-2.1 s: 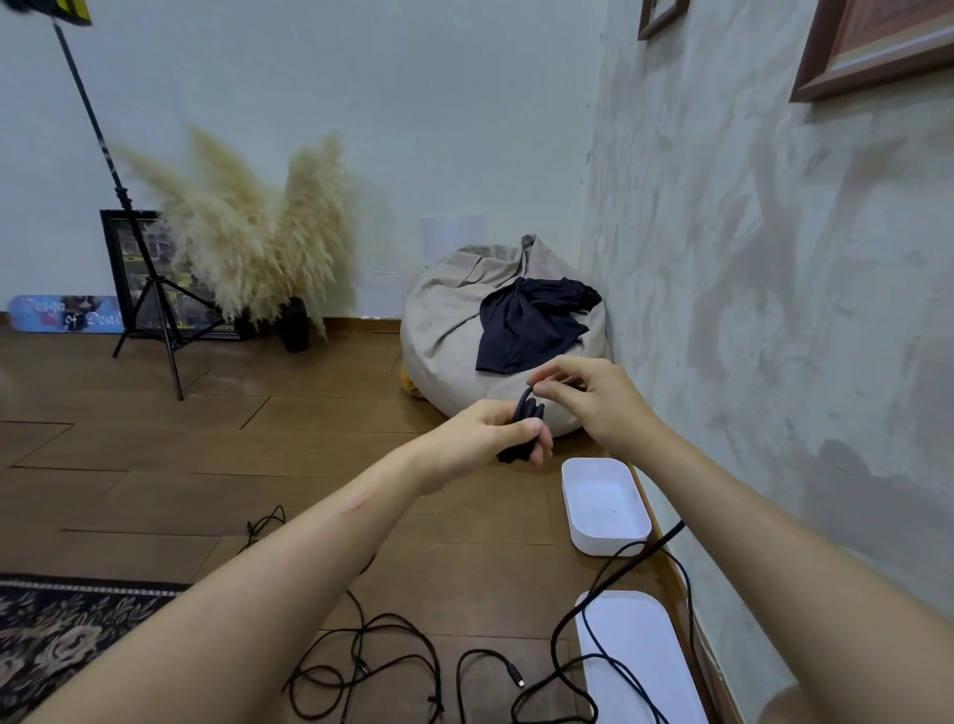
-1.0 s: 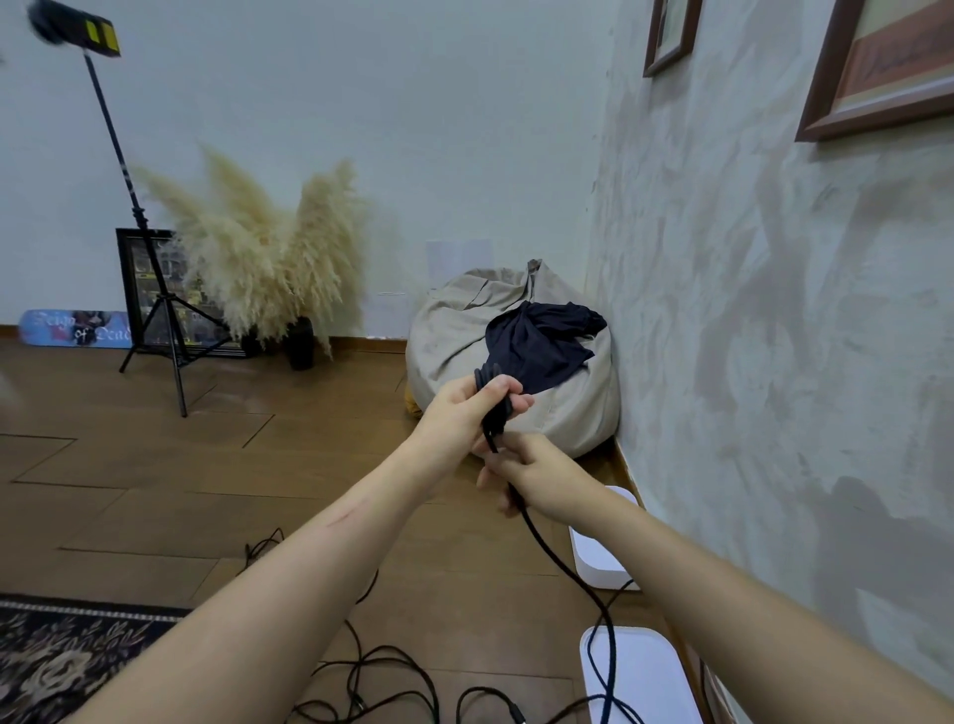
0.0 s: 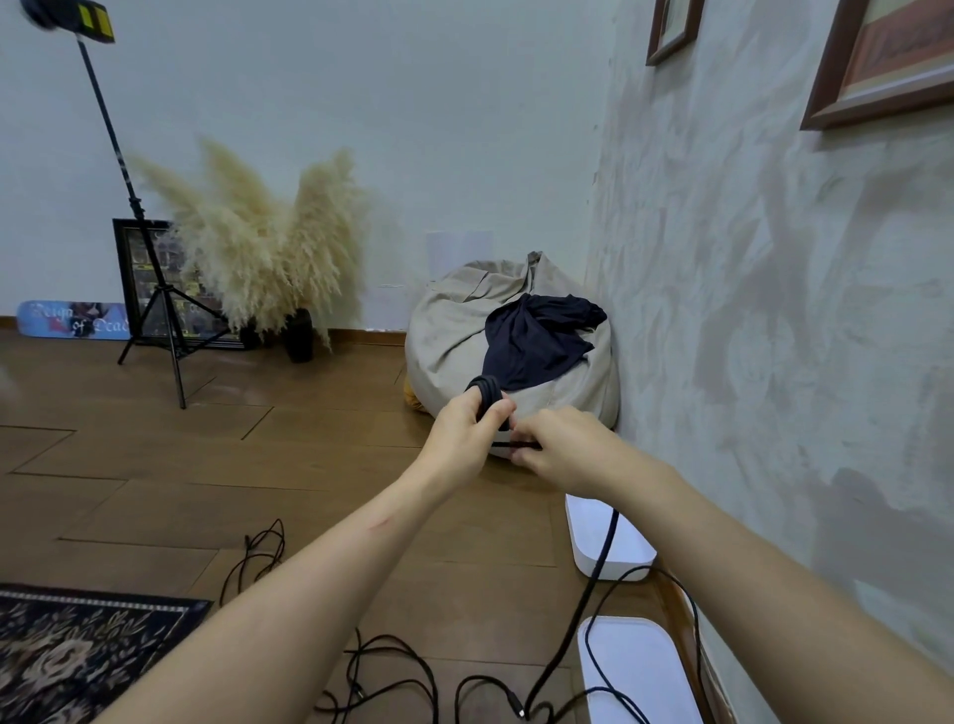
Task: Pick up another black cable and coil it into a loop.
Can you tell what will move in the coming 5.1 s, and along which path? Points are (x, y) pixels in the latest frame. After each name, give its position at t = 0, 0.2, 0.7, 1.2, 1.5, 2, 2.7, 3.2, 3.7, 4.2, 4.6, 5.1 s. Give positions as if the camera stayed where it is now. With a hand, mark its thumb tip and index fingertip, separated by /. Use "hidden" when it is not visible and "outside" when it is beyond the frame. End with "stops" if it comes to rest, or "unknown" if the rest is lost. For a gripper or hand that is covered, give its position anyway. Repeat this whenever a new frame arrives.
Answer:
black cable: (486, 394) (483, 396) (513, 423) (488, 420) (522, 425) (519, 401) (489, 406) (466, 385) (513, 447) (492, 410) (510, 416) (521, 417)
left hand: (506, 401)/(509, 422) (502, 405)/(500, 425) (535, 445)/(537, 452) (510, 431)/(501, 454) (533, 430)/(537, 457) (537, 411)/(542, 433) (507, 380)/(515, 379) (483, 394)/(488, 400) (535, 407)/(545, 448) (514, 417)/(505, 445) (524, 418)/(524, 449) (529, 422)/(536, 452)
right hand: (512, 448)/(509, 450) (516, 441)/(534, 457) (528, 426)/(557, 414) (544, 403)/(530, 420) (550, 384)/(547, 384) (554, 386)/(528, 377) (485, 437)/(472, 417) (498, 471)/(501, 485) (529, 416)/(551, 407) (542, 409)/(541, 426) (540, 391)/(552, 394) (554, 380)/(550, 384)

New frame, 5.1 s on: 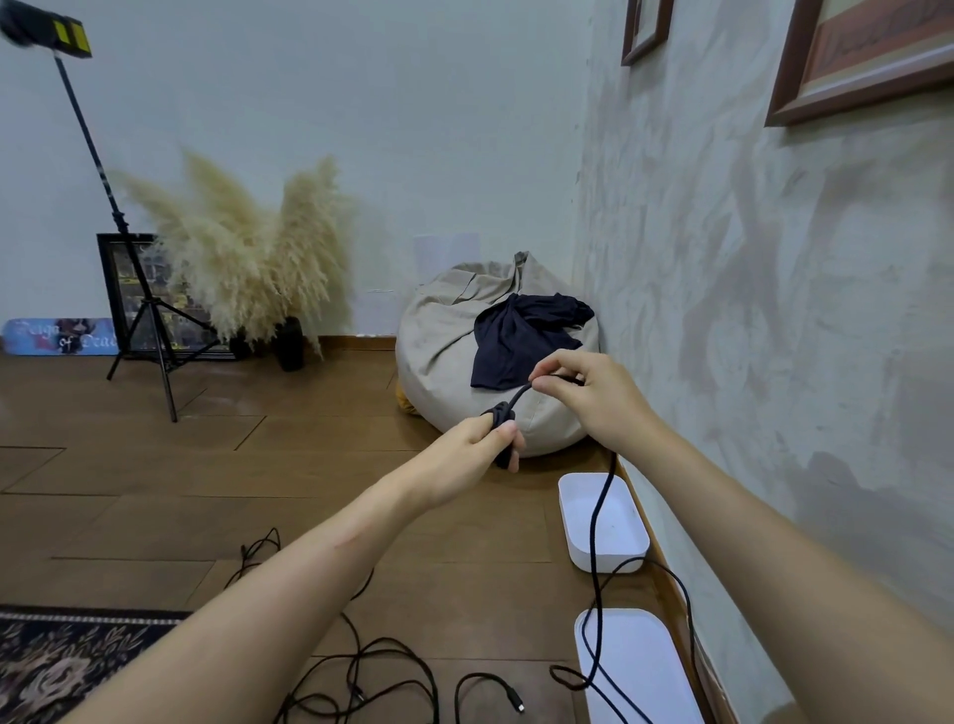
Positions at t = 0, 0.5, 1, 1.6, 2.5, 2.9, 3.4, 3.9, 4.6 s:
black cable: (504, 415) (513, 413) (524, 414) (489, 408) (475, 401) (474, 390) (475, 402) (512, 407) (515, 417)
left hand: (512, 419)/(520, 448) (517, 419)/(534, 442) (533, 423)/(545, 445) (505, 382)/(514, 383) (489, 417)/(496, 425) (488, 390)/(508, 390) (487, 403)/(503, 421) (527, 398)/(540, 433) (530, 420)/(534, 451)
right hand: (535, 377)/(531, 381) (539, 368)/(534, 371) (539, 363)/(529, 366) (490, 413)/(476, 416) (504, 439)/(503, 451) (494, 409)/(491, 415) (510, 417)/(516, 433) (520, 383)/(512, 390) (525, 383)/(536, 384)

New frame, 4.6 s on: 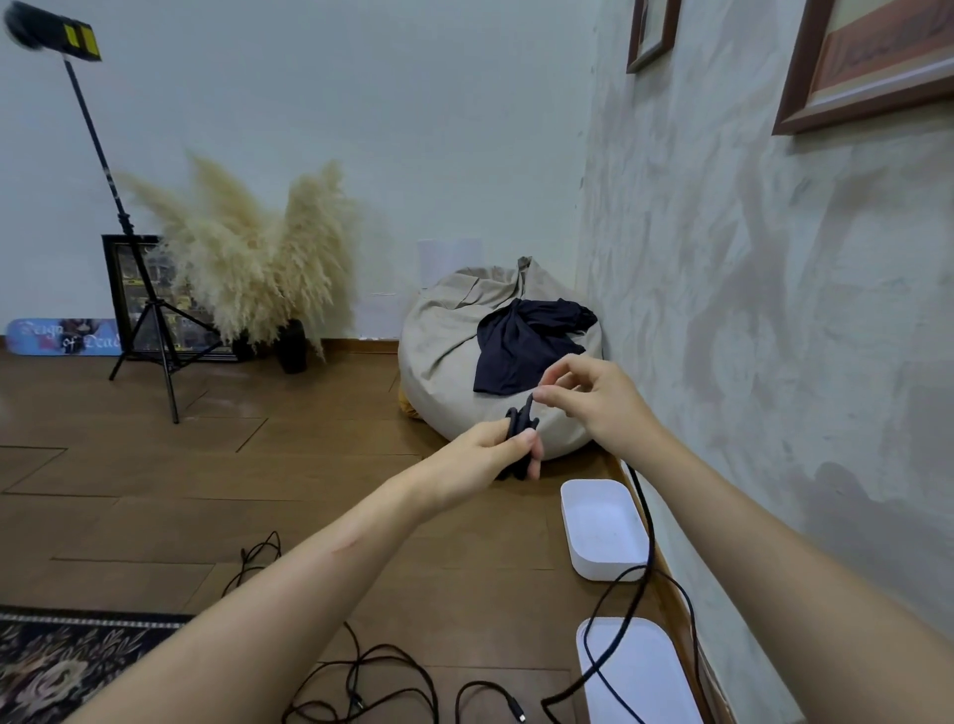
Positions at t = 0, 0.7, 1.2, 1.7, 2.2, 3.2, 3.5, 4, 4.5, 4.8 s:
black cable: (520, 424) (508, 424) (490, 410) (455, 375) (496, 453) (529, 448) (526, 449) (510, 447) (525, 440) (511, 427)
left hand: (537, 428)/(540, 459) (520, 393)/(533, 420) (498, 370)/(510, 385) (472, 379)/(481, 402) (511, 409)/(527, 445) (533, 411)/(544, 447) (539, 411)/(553, 439) (520, 405)/(536, 441) (528, 408)/(545, 451) (523, 393)/(534, 421)
right hand: (530, 390)/(541, 392) (532, 392)/(500, 372) (484, 428)/(471, 416) (472, 463)/(466, 478) (511, 426)/(502, 428) (532, 399)/(507, 398) (526, 397)/(511, 403) (529, 404)/(513, 405) (548, 385)/(550, 388) (530, 395)/(509, 395)

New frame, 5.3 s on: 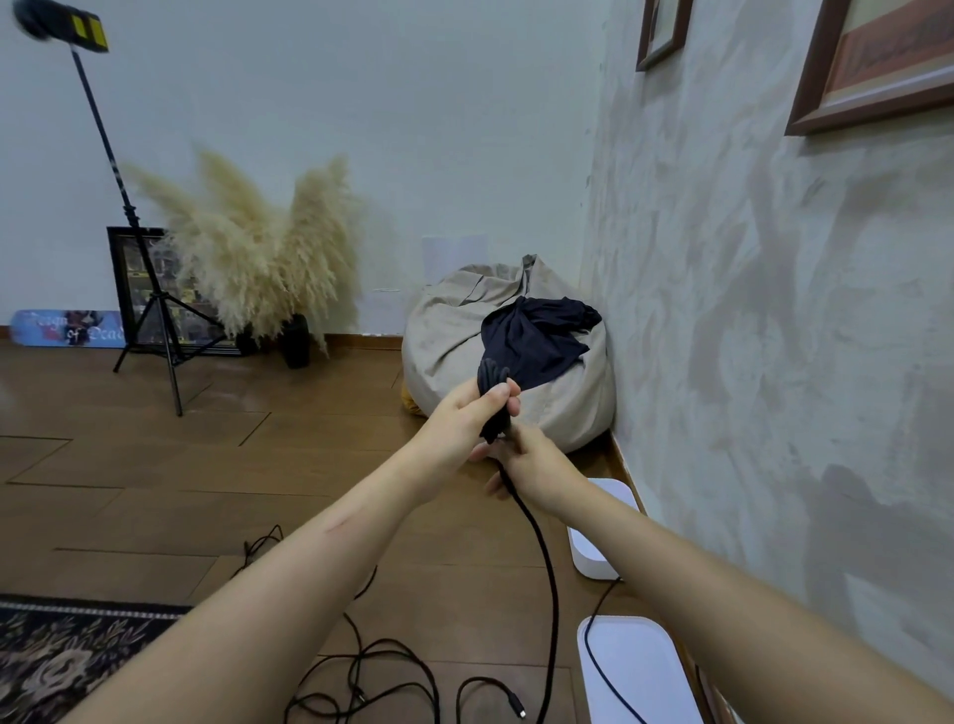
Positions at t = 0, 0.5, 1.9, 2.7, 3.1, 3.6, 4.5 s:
black cable: (496, 417) (475, 382) (499, 418) (507, 421) (505, 426) (513, 427) (479, 370)
left hand: (510, 384)/(521, 393) (492, 382)/(497, 403) (520, 421)/(511, 456) (529, 421)/(521, 457) (523, 426)/(522, 458) (533, 399)/(536, 422) (500, 365)/(504, 391)
right hand: (493, 436)/(478, 429) (480, 464)/(476, 476) (527, 385)/(520, 393) (530, 388)/(526, 391) (521, 396)/(520, 401) (533, 379)/(510, 371) (487, 446)/(483, 464)

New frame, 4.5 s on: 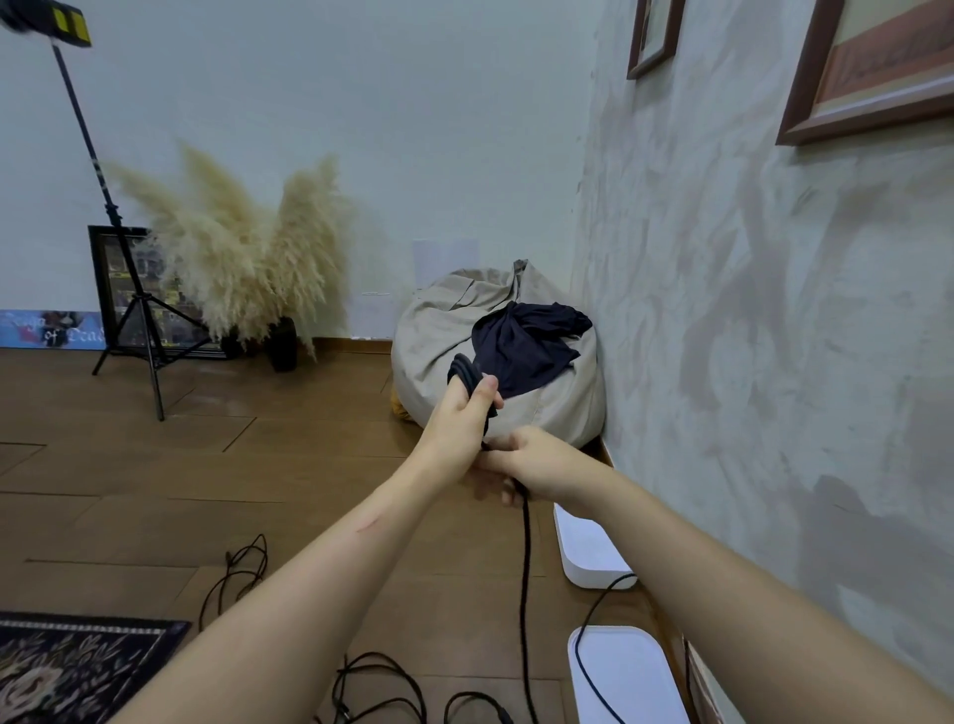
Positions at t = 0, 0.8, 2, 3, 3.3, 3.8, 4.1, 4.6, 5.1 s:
black cable: (470, 378) (501, 443) (492, 415) (511, 406) (500, 424) (464, 403) (445, 394) (500, 444) (473, 417)
left hand: (491, 373)/(495, 399) (514, 395)/(536, 421) (505, 410)/(515, 441) (522, 408)/(531, 446) (515, 396)/(523, 428) (467, 362)/(477, 387) (464, 398)/(471, 419) (531, 456)/(518, 478) (496, 420)/(492, 451)
right hand: (478, 456)/(474, 474) (513, 411)/(534, 401) (520, 389)/(524, 394) (538, 376)/(528, 377) (530, 397)/(501, 373) (460, 452)/(447, 461) (485, 453)/(499, 476) (508, 444)/(538, 432) (518, 393)/(513, 407)

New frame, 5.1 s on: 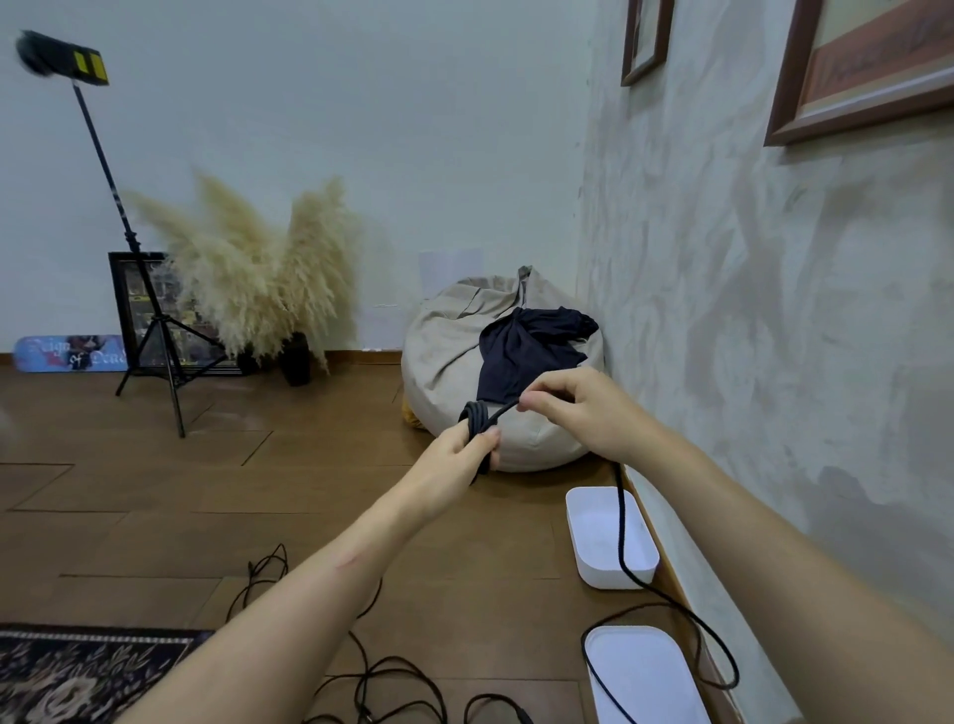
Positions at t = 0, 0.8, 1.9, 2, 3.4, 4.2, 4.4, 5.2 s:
black cable: (479, 421) (501, 435) (479, 409) (466, 408) (491, 426) (494, 417) (507, 429) (501, 422)
left hand: (500, 423)/(498, 453) (512, 406)/(524, 449) (475, 367)/(493, 391) (462, 371)/(479, 393) (516, 434)/(513, 455) (508, 414)/(514, 456) (518, 423)/(529, 464) (505, 377)/(526, 405)
right hand: (520, 397)/(516, 410) (531, 389)/(522, 392) (467, 457)/(458, 466) (468, 466)/(462, 483) (534, 424)/(533, 439) (540, 380)/(536, 379) (538, 384)/(537, 385) (507, 420)/(486, 424)

